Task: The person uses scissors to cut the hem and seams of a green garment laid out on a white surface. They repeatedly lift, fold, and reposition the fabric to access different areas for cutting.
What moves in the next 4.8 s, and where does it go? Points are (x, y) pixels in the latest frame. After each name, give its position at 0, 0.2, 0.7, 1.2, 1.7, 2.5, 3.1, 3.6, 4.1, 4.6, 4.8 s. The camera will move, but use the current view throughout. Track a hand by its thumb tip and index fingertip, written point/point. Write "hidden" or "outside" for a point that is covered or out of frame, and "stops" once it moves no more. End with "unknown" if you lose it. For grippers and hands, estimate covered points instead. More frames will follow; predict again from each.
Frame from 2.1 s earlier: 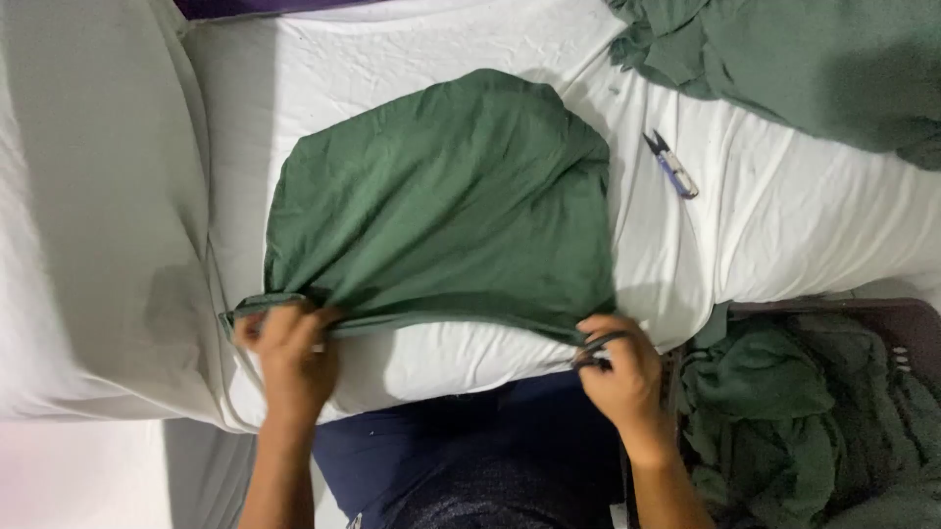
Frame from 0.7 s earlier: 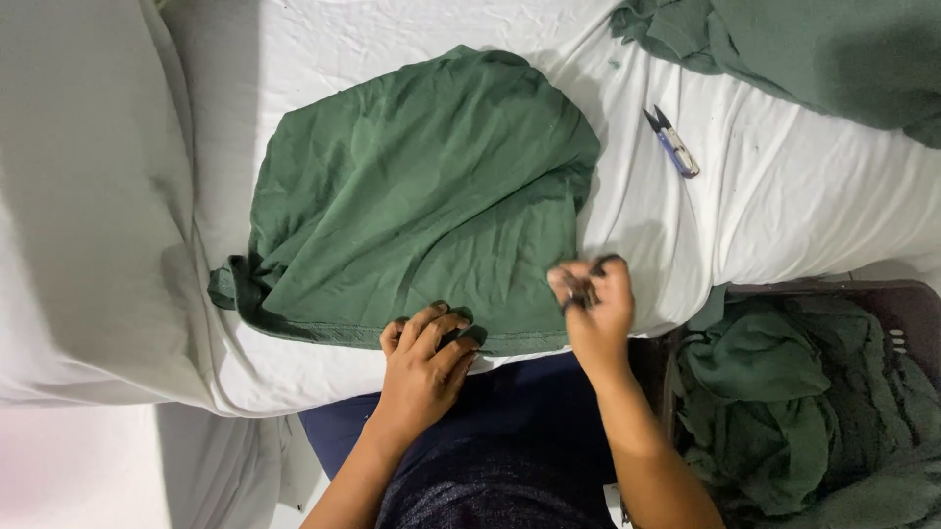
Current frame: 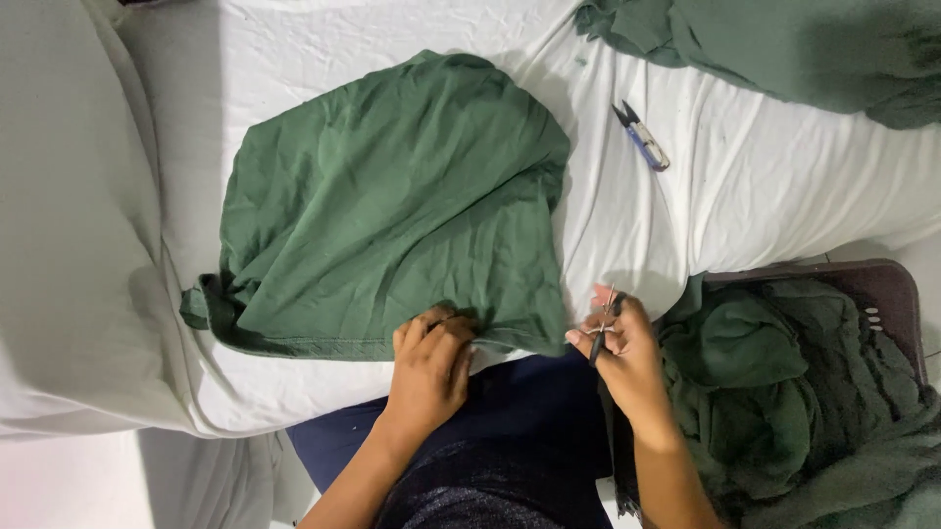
black-handled scissors: (603, 326) (577, 323) (542, 331) (522, 331) (507, 336) (518, 334) (494, 343) (468, 348) stops
left hand: (476, 338)/(476, 343) (480, 342)/(473, 347) (474, 333)/(459, 315) (419, 296)/(413, 278) (459, 345)/(436, 306) (443, 335)/(431, 305) (406, 316)/(416, 295) (420, 323)/(425, 311) (424, 330)/(431, 323) (420, 329)/(424, 330) (425, 332)/(430, 336)
right hand: (571, 331)/(597, 291) (547, 331)/(572, 302) (506, 344)/(513, 323) (478, 348)/(498, 320) (471, 345)/(485, 328) (487, 348)/(522, 311) (486, 374)/(512, 343) (484, 371)/(500, 338) (484, 368)/(500, 346) (477, 376)/(509, 352) (472, 382)/(502, 352)

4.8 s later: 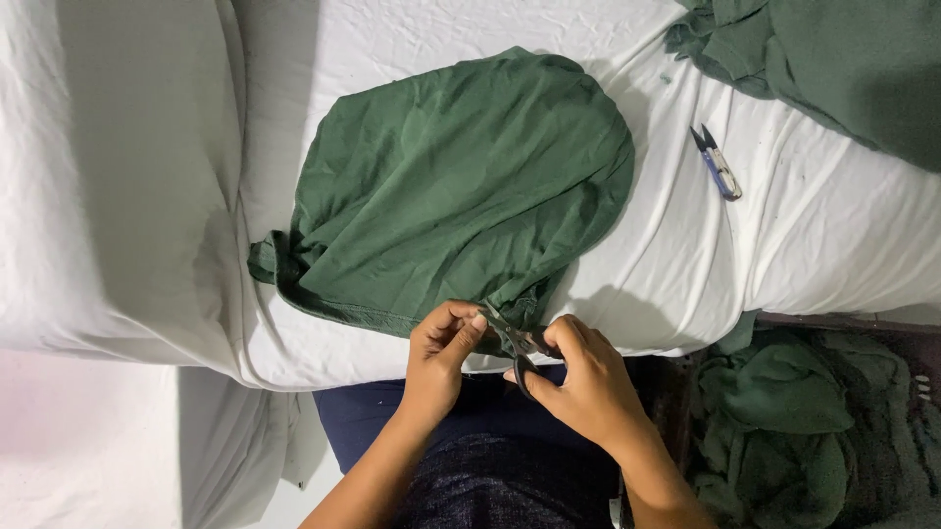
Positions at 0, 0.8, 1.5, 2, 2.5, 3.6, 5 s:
black-handled scissors: (518, 341) (539, 343) (537, 344) (534, 347) (550, 345) (547, 332) (551, 312)
left hand: (481, 319)/(484, 324) (483, 321)/(487, 327) (489, 326)/(482, 314) (483, 330)/(483, 323) (485, 328)/(480, 319) (492, 328)/(485, 313) (474, 321)/(477, 296)
right hand: (515, 376)/(550, 352) (528, 367)/(570, 365) (535, 378)/(570, 362) (541, 381)/(573, 362) (549, 387)/(586, 362) (573, 360)/(590, 334) (559, 342)/(576, 321)

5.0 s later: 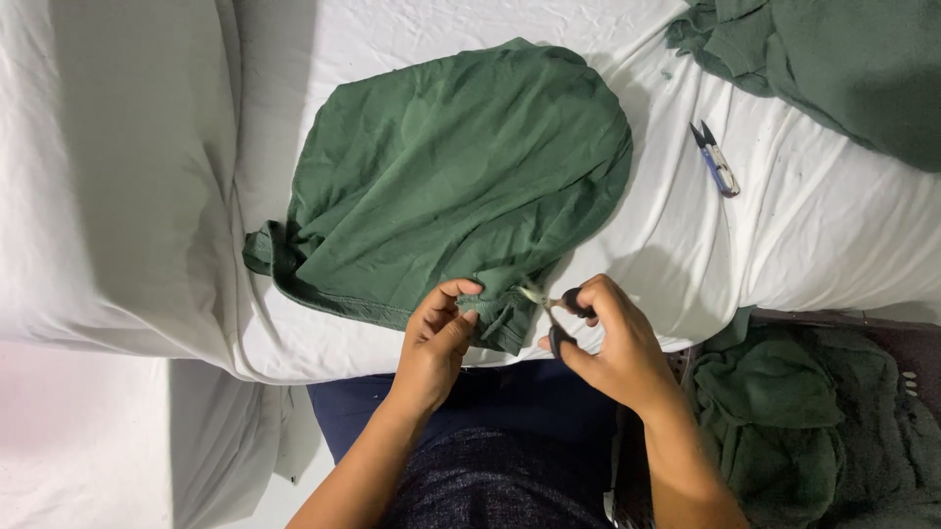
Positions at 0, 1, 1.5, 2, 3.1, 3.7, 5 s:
black-handled scissors: (551, 309) (561, 300) (543, 291) (538, 285) (545, 318) (544, 327) (575, 303)
left hand: (474, 318)/(478, 292) (471, 301)/(466, 290) (503, 300)/(479, 294) (500, 301)/(474, 293) (502, 300)/(491, 291) (490, 296)/(482, 285) (455, 295)/(457, 302)
right hand: (559, 339)/(577, 318) (531, 315)/(562, 315) (515, 301)/(538, 307) (514, 291)/(539, 295) (519, 313)/(540, 322) (524, 318)/(555, 331) (538, 303)/(564, 311)

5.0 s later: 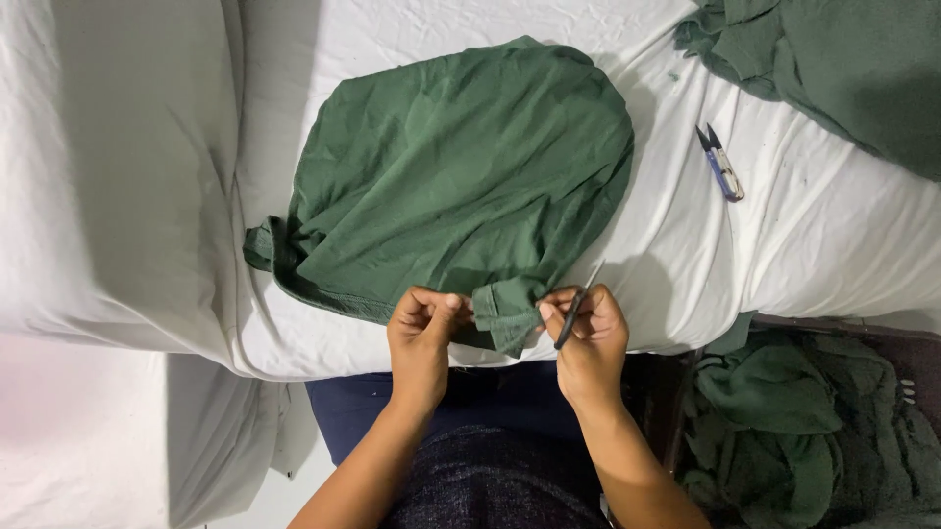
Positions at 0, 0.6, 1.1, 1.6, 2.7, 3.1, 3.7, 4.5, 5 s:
green T-shirt with hang tag: (457, 187) (457, 191) (460, 185) (459, 180) (469, 188) (481, 206) (488, 205) (542, 198) (482, 51)
black-handled scissors: (576, 306) (575, 240) (573, 270) (540, 321) (600, 306) (702, 304) (671, 287) (558, 290) (655, 37)
left hand: (456, 295)/(457, 302) (467, 315)/(463, 314) (501, 293)/(509, 266) (497, 285)/(500, 269) (568, 361)/(586, 327) (434, 283)/(437, 257) (336, 283)/(304, 258) (416, 194)/(402, 95) outside
right hand: (538, 305)/(565, 313) (546, 253)/(571, 262) (546, 280)/(571, 286) (529, 317)/(553, 325) (566, 307)/(597, 296) (670, 297)/(697, 298) (653, 287)/(693, 288) (516, 317)/(571, 255) (633, 40)/(684, 8)

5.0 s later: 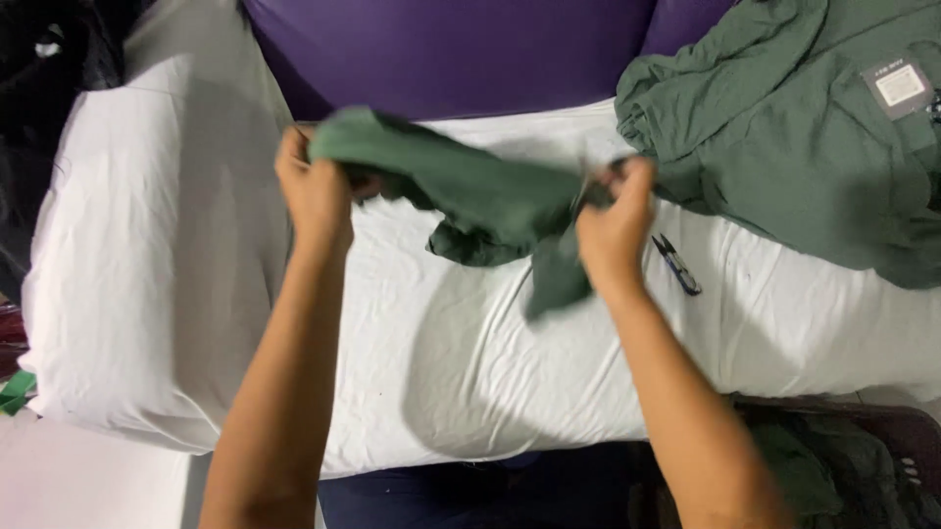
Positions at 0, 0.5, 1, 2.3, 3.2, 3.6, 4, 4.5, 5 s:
green T-shirt with hang tag: (478, 198) (470, 222) (470, 267) (481, 272) (498, 277) (505, 297) (509, 289) (495, 282) (487, 282)
black-handled scissors: (595, 185) (637, 285) (598, 368) (639, 379) (518, 437) (683, 491) (748, 360) (652, 298) (667, 321)
left hand: (340, 135)/(339, 144) (364, 307)/(346, 297) (391, 402)/(394, 383) (417, 409)/(423, 401) (473, 415)/(494, 373) (447, 308)/(432, 274) (425, 293)/(413, 287) (385, 325)/(366, 305) (395, 400)/(389, 373)
right hand: (582, 187)/(611, 168) (610, 300)/(635, 270) (581, 378)/(603, 343) (613, 368)/(642, 369) (486, 434)/(516, 419) (631, 451)/(643, 449) (698, 351)/(706, 322) (627, 292)/(661, 279) (644, 318)/(673, 305)

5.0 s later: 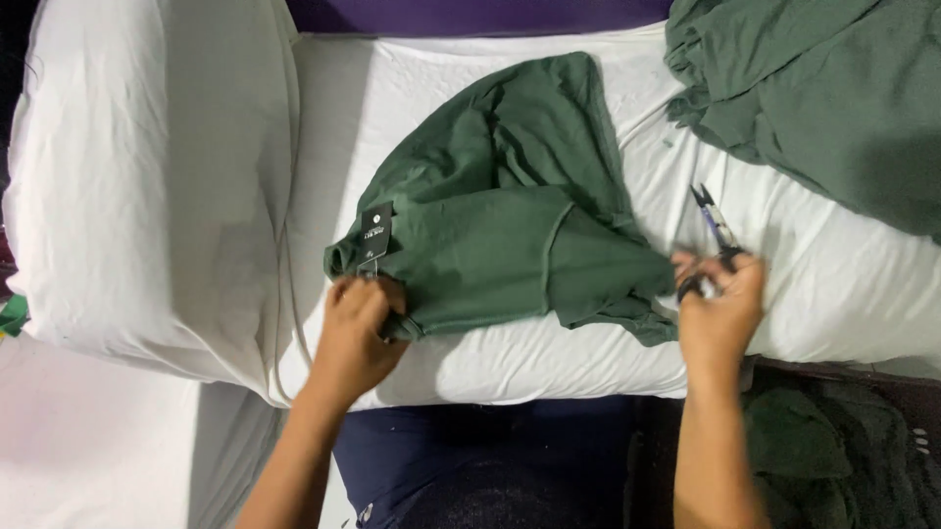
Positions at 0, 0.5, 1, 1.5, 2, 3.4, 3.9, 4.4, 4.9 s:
green T-shirt with hang tag: (507, 220) (502, 222) (503, 225) (499, 240) (491, 242) (501, 242) stops
black-handled scissors: (703, 273) (526, 345) (596, 334) (594, 362) (543, 359) (550, 330) stops
left hand: (404, 339)/(399, 312) (416, 372)/(403, 336) (416, 373)/(403, 337) (368, 334)/(336, 293) (404, 295)/(425, 274) (404, 331)/(399, 316) (398, 335)/(398, 337) (385, 351)/(381, 337) (398, 345)/(397, 343)
right hand: (677, 269)/(713, 256) (522, 356)/(531, 324) (566, 332)/(593, 327) (548, 363)/(594, 313) (517, 374)/(532, 349) (531, 337)/(558, 320) (533, 339)/(563, 326) (533, 346)/(559, 333) (538, 348)/(560, 336)

